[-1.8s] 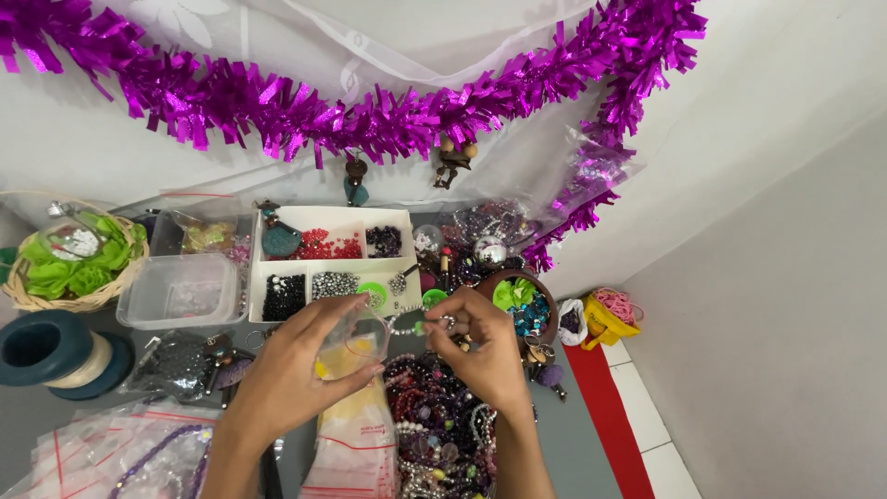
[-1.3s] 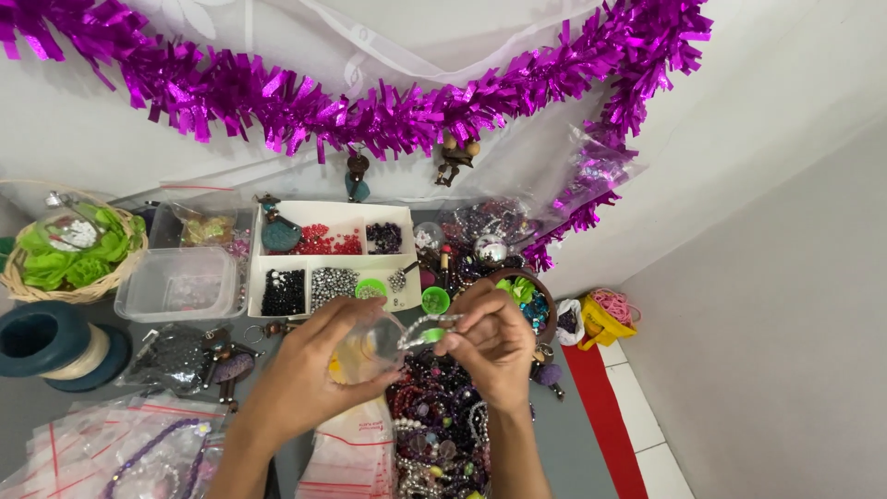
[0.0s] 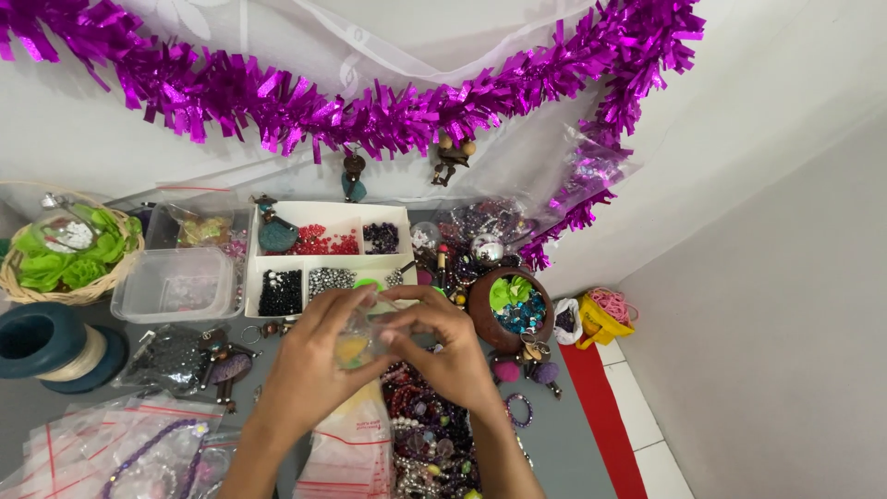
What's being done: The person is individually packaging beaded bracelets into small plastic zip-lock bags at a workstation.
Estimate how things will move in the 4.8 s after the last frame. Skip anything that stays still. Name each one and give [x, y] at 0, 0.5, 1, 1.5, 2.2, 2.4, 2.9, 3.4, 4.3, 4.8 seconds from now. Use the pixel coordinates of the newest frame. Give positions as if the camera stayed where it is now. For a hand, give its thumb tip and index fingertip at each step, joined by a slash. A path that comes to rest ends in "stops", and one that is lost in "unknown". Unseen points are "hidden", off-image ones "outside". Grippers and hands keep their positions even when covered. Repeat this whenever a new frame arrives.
silver beaded bracelet with green charm: [358, 347] [380, 328] [362, 307] [364, 321] [366, 321] [373, 324] [364, 322] [370, 326] [354, 309] [352, 311]
small clear zip-lock bag: [359, 340] [403, 299] [374, 275] [346, 294] [346, 296] [351, 300] [347, 297] [351, 299] [343, 303] [343, 302]
left hand: [393, 362]/[376, 288] [351, 344]/[355, 314] [347, 329]/[340, 301] [338, 317]/[331, 287] [346, 317]/[340, 284] [347, 311]/[339, 286] [341, 314]/[323, 279] [354, 324]/[344, 281] [359, 329]/[342, 273] [354, 320]/[356, 290]
right hand: [384, 335]/[380, 325] [451, 290]/[458, 258] [390, 324]/[390, 308] [393, 328]/[397, 302] [395, 306]/[394, 293] [394, 305]/[398, 296] [390, 305]/[397, 296] [388, 307]/[393, 301] [376, 318]/[383, 315] [388, 311]/[385, 308]

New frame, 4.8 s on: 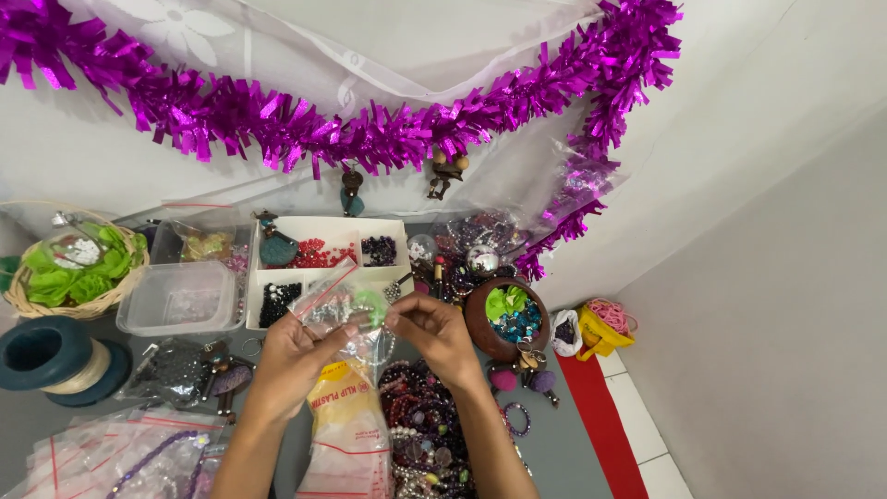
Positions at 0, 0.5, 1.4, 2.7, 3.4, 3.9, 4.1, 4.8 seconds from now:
silver beaded bracelet with green charm: [353, 320] [355, 321] [350, 319] [370, 379] [372, 379] [379, 391] stops
small clear zip-lock bag: [345, 312] [351, 315] [346, 312] [372, 353] [375, 354] [377, 364] stops
left hand: [355, 328]/[357, 300] [360, 333]/[364, 298] [371, 338]/[359, 298] [340, 319]/[348, 317] [353, 320]/[358, 322] [365, 323]/[370, 317] stops
right hand: [389, 320]/[385, 317] [389, 316]/[390, 319] [387, 314]/[393, 310] [401, 305]/[403, 309] [379, 320]/[378, 315] [375, 325]/[376, 316] [380, 323]/[378, 314] [381, 317]/[378, 317]

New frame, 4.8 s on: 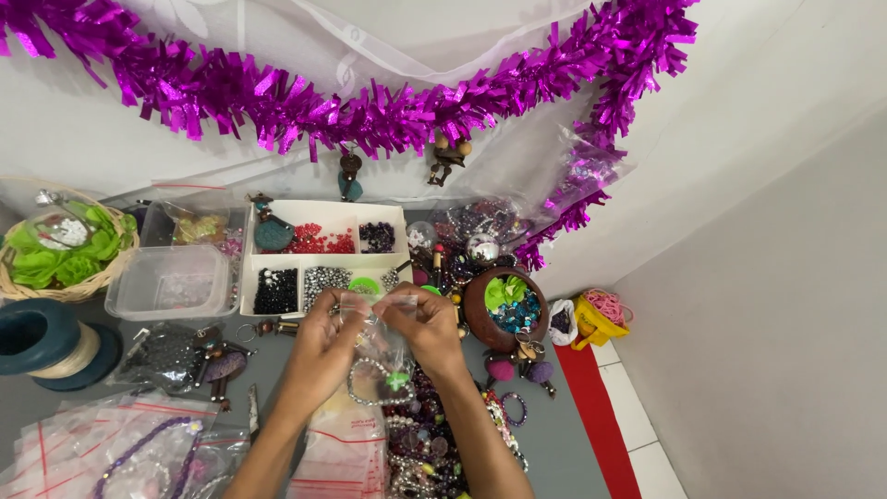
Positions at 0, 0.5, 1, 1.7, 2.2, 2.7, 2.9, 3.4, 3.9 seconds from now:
silver beaded bracelet with green charm: [378, 383] [375, 381] [372, 377] [378, 380] [375, 378] [378, 352] [380, 337] [377, 305] [367, 307]
small clear zip-lock bag: [377, 355] [373, 354] [369, 348] [375, 351] [376, 345] [383, 321] [378, 316] [360, 288] [354, 291]
left hand: [364, 311]/[371, 306] [356, 309]/[363, 304] [348, 307]/[355, 300] [357, 309]/[360, 307] [349, 302]/[353, 309] [384, 349]/[391, 328] [367, 338]/[372, 320] [364, 312]/[356, 288] [370, 316]/[353, 286]
right hand: [379, 307]/[376, 307] [383, 304]/[378, 305] [393, 300]/[386, 301] [381, 318]/[379, 307] [394, 301]/[386, 300] [419, 285]/[418, 289] [420, 280]/[409, 274] [397, 300]/[397, 296] [387, 298]/[393, 297]

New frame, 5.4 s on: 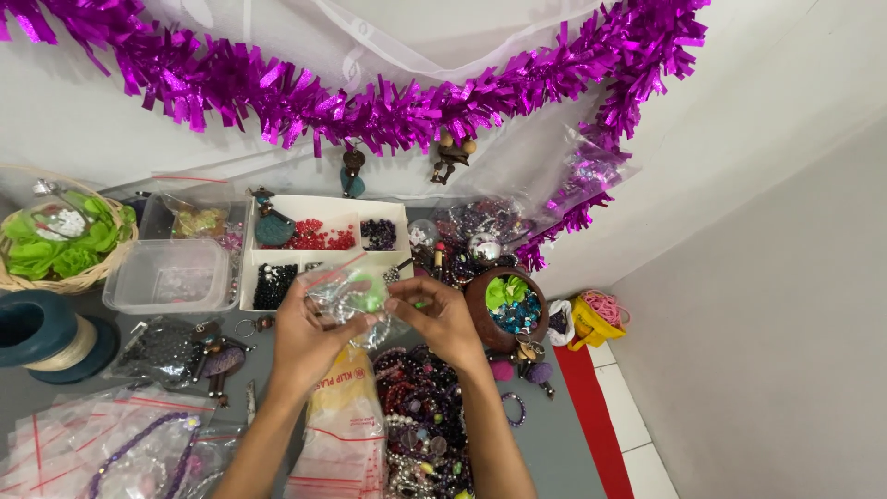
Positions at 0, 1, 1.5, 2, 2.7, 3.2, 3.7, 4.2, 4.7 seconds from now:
silver beaded bracelet with green charm: [356, 305] [381, 323] [335, 350] [163, 460] [190, 454] stops
small clear zip-lock bag: [349, 299] [381, 312] [342, 323] [162, 444] [183, 437] stops
small clear zip-lock bag: hidden hidden hidden hidden hidden hidden [342, 471] [310, 320] [350, 290]
left hand: [368, 322]/[334, 274] [356, 331]/[359, 292] [315, 346]/[316, 315] [141, 455]/[125, 448] [273, 439]/[276, 408] outside/[324, 467] [328, 498]/[294, 494] [303, 341]/[301, 332] [378, 338]/[364, 319]
right hand: [388, 303]/[387, 289] [408, 296]/[404, 287] [421, 293]/[414, 282] [432, 288]/[422, 282] [454, 283]/[446, 277] [448, 286]/[439, 280] [444, 292]/[437, 284] [413, 323]/[415, 306] [364, 344]/[371, 329]

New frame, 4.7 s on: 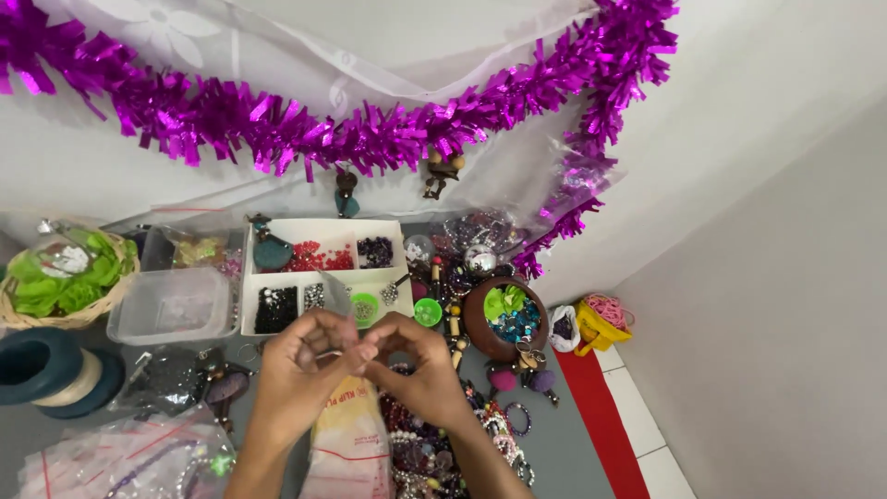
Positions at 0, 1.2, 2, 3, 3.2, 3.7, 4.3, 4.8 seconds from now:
small clear zip-lock bag: [340, 310] [383, 356] [374, 335] [362, 362] [376, 346] [372, 329] [363, 335] [392, 318]
left hand: [369, 357]/[355, 339] [340, 355]/[351, 354] [322, 342]/[322, 322] [317, 342]/[304, 310] [321, 345]/[327, 322] [318, 340]/[320, 322] [295, 345]/[304, 331] [354, 393]/[341, 346]
right hand: [355, 363]/[361, 348] [428, 309]/[428, 307] [434, 330]/[434, 330] [414, 318]/[415, 313] [436, 308]/[436, 302] [424, 314]/[424, 308] [426, 331]/[420, 326] [403, 326]/[403, 329]

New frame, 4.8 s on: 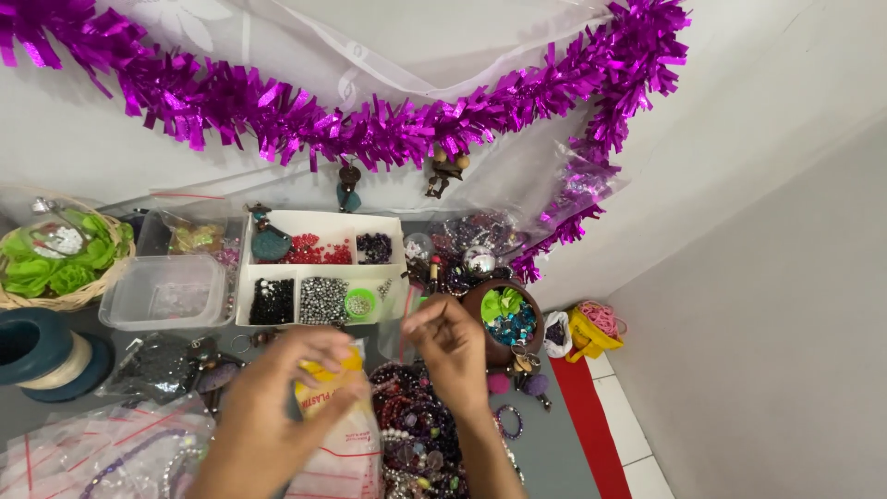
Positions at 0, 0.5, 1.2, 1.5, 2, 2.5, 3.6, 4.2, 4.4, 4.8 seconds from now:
small clear zip-lock bag: [398, 316] [394, 313] [394, 324] [394, 309] [367, 319] [344, 298] [384, 318] [376, 345] [353, 323] [326, 314]
left hand: [358, 390]/[347, 342] [386, 358]/[377, 344] [371, 355]/[381, 336] [373, 349]/[373, 338] [337, 337]/[334, 331] [356, 342]/[351, 334] [332, 328]/[328, 312] [390, 380]/[392, 314] [369, 360]/[362, 296] [346, 329]/[325, 278]
right hand: [408, 324]/[409, 327] [374, 354]/[379, 356] [378, 353]/[387, 340] [369, 353]/[375, 346] [409, 327]/[396, 335] [381, 336]/[363, 320] [403, 347]/[403, 304] [383, 366]/[382, 340] [419, 331]/[410, 317] [422, 370]/[374, 372]

